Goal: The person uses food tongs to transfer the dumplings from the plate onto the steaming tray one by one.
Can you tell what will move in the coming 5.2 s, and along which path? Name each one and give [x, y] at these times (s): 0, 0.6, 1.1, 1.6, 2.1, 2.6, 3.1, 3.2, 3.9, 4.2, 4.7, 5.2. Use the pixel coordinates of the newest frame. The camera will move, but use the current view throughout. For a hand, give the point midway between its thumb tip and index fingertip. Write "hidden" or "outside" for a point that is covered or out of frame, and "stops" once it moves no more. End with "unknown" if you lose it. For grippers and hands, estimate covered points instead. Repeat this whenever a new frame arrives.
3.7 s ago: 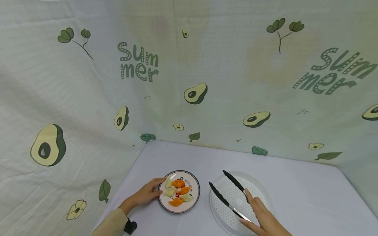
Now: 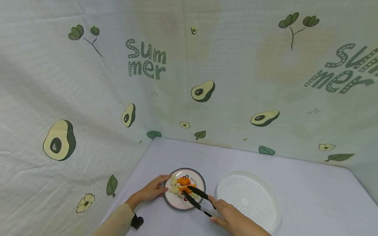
black-tipped metal tongs: [206, 204] [227, 195] [249, 194] [257, 197] [258, 197] [259, 197] [250, 194] [246, 194] [217, 203] [213, 205] stops
orange dumpling: [184, 189] [206, 178] [230, 176] [240, 180] stops
right hand: [209, 212] [233, 203] [256, 203] [263, 205] [265, 205] [266, 204] [256, 201] [252, 200] [223, 210] [218, 212] [217, 211] [215, 210]

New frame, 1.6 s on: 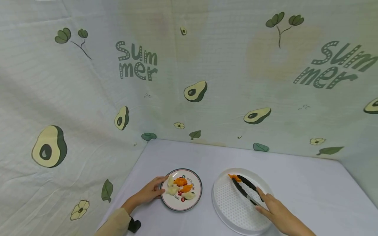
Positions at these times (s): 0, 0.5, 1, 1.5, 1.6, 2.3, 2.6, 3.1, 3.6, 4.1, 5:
black-tipped metal tongs: [252, 193] [253, 194] [254, 193] [245, 191] [241, 192] [213, 202] [209, 204] [208, 203] [207, 202] stops
right hand: [258, 201] [260, 201] [261, 200] [251, 197] [247, 197] [219, 209] [215, 211] [213, 210] [212, 209] stops

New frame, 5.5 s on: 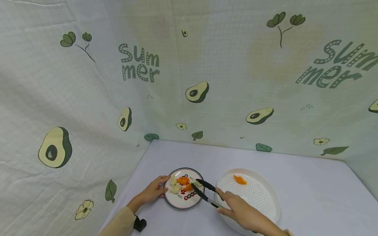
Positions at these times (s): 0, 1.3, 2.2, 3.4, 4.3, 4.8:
black-tipped metal tongs: [213, 195] [245, 194] [247, 193] [218, 191] [210, 192] [209, 192]
white dumpling: [196, 183] [230, 180] [229, 183] [229, 183] hidden hidden
right hand: [218, 202] [252, 201] [253, 200] [224, 196] [214, 197] [214, 197]

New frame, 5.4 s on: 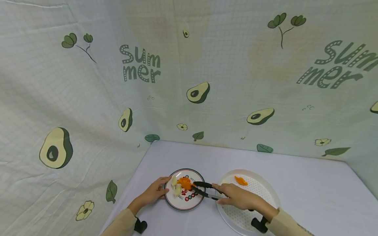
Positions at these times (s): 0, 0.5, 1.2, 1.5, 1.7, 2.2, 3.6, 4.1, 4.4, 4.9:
black-tipped metal tongs: [211, 191] [210, 191] [211, 191] [212, 190] [210, 189] [209, 189] [221, 182] [240, 184] [253, 189] [266, 197]
orange dumpling: [188, 186] [189, 186] [189, 186] [189, 186] [189, 186] [189, 186] [200, 174] [217, 174] [229, 178] [242, 185]
right hand: [215, 197] [215, 197] [215, 195] [216, 195] [215, 194] [212, 194] [225, 186] [247, 189] [260, 196] [274, 204]

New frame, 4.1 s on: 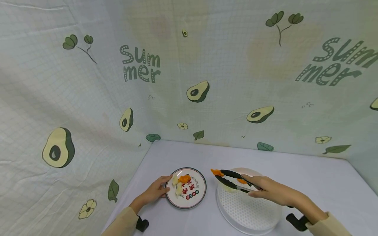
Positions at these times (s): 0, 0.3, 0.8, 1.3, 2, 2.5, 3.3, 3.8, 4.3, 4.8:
black-tipped metal tongs: [240, 182] [253, 187] [266, 195] [269, 199] [253, 185] [226, 177] [204, 179] [203, 181] [208, 178] [223, 180]
orange dumpling: [217, 172] [229, 176] [242, 183] [246, 189] stops
orange dumpling: [184, 179] [184, 179] [184, 179] [184, 179] [184, 179] [184, 179] [184, 179] [185, 178] [189, 174] [200, 174]
right hand: [247, 187] [260, 193] [275, 202] [277, 205] [260, 189] [232, 180] [209, 182] [207, 183] [212, 180] [229, 183]

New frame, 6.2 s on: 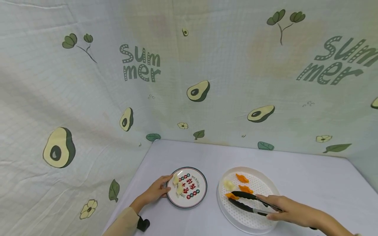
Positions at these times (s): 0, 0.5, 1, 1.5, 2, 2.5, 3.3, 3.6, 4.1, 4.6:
black-tipped metal tongs: [256, 205] [256, 201] [241, 193] [220, 189] [206, 187] [202, 184] [198, 185] [199, 185] [201, 185] [202, 186]
right hand: [264, 209] [265, 206] [249, 198] [226, 193] [212, 189] [207, 186] [203, 188] [203, 188] [206, 189] [207, 189]

